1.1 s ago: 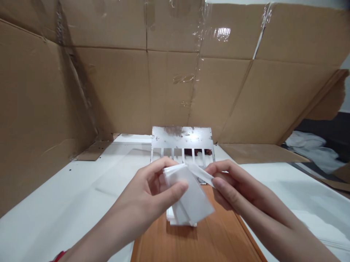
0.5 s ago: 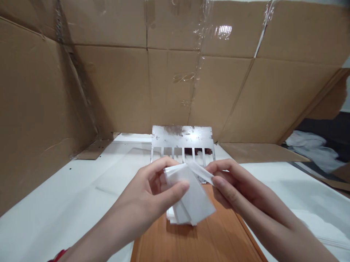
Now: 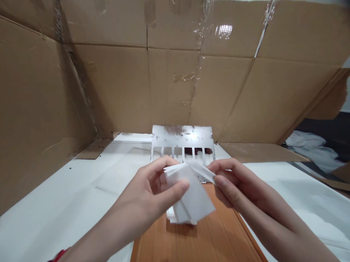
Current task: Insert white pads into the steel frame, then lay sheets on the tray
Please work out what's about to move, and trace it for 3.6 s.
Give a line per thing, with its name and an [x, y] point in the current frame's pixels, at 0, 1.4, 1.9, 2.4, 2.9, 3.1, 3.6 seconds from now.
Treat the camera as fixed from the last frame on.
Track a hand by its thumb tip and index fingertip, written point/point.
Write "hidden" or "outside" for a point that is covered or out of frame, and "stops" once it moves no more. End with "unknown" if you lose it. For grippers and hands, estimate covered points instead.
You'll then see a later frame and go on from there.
bunch of white sheets: [188, 193] [187, 193] [186, 193] [182, 201] [182, 217] stops
folded white pad: [202, 171] [201, 173] [201, 175] [203, 183] [212, 193] stops
left hand: [194, 191]/[186, 182] [193, 188]/[185, 182] [190, 186]/[185, 181] [197, 187]/[183, 187] [193, 201]/[189, 201] [194, 200]/[190, 201] [194, 203]/[191, 200]
right hand: [215, 177]/[206, 175] [212, 179]/[205, 181] [213, 180]/[206, 182] [213, 183]/[208, 190] [212, 188]/[210, 197] [212, 191]/[211, 200] [209, 190]/[208, 198]

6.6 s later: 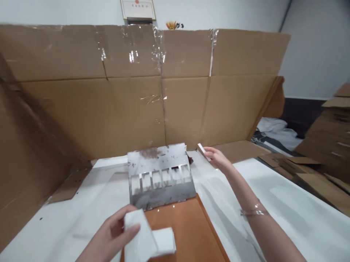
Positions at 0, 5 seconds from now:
right hand: [201, 152]/[201, 150] [185, 144]/[185, 145]

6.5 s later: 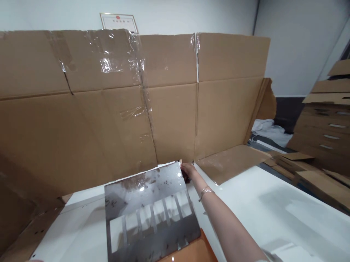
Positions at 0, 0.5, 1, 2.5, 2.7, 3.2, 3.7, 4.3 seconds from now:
white sheet: hidden hidden hidden [137, 251] [141, 243] [136, 248] outside outside

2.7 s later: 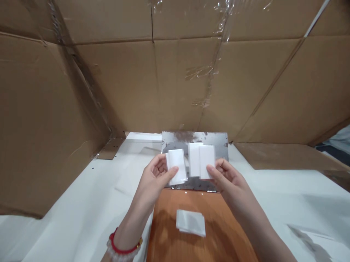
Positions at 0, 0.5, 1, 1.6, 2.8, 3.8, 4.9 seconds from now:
bunch of white sheets: [177, 167] [185, 168] [179, 203] [155, 208] [155, 216] stops
white sheet: [207, 162] [200, 164] [209, 190] [224, 193] [217, 186] [219, 189] [228, 191]
left hand: [180, 165]/[175, 157] [184, 165]/[180, 162] [184, 205]/[177, 192] [159, 214]/[151, 205] [158, 222]/[152, 212] [158, 222]/[148, 216] [158, 217]/[151, 211]
right hand: [207, 164]/[214, 176] [202, 166]/[207, 175] [214, 197]/[214, 198] [220, 200]/[224, 201] [214, 199]/[214, 187] [217, 200]/[215, 189] [222, 184]/[221, 187]

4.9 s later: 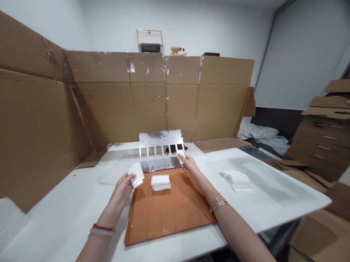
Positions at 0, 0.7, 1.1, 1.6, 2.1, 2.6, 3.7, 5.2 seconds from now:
white sheet: [181, 157] [178, 153] [177, 153] [177, 153] hidden hidden [189, 175] [189, 175]
white sheet: hidden hidden hidden hidden hidden hidden [177, 153] [178, 161]
left hand: [138, 175]/[133, 174] [140, 175]/[134, 177] [140, 176]/[135, 175] [140, 176]/[134, 176] [144, 174]/[142, 173] [144, 173]/[142, 169] [143, 171]/[140, 168] [145, 172]/[143, 168]

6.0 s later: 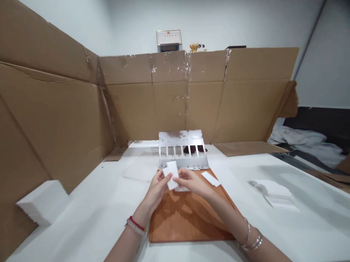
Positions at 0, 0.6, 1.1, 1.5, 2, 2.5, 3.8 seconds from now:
bunch of white sheets: [170, 176] [166, 176] [166, 175] [166, 176] [169, 177] [180, 162] [207, 172]
white sheet: [173, 173] [199, 151] [200, 151] [199, 152] [208, 175] hidden hidden
left hand: [173, 174]/[171, 170] [170, 172]/[167, 169] [169, 172]/[166, 168] [170, 171]/[167, 168] [171, 173]/[169, 170] [166, 169]/[161, 169] unknown
right hand: [171, 179]/[175, 180] [196, 156]/[201, 160] [198, 155]/[201, 159] [197, 156]/[199, 159] [200, 170]/[206, 168] [181, 169]/[184, 169] [209, 171]/[211, 173]

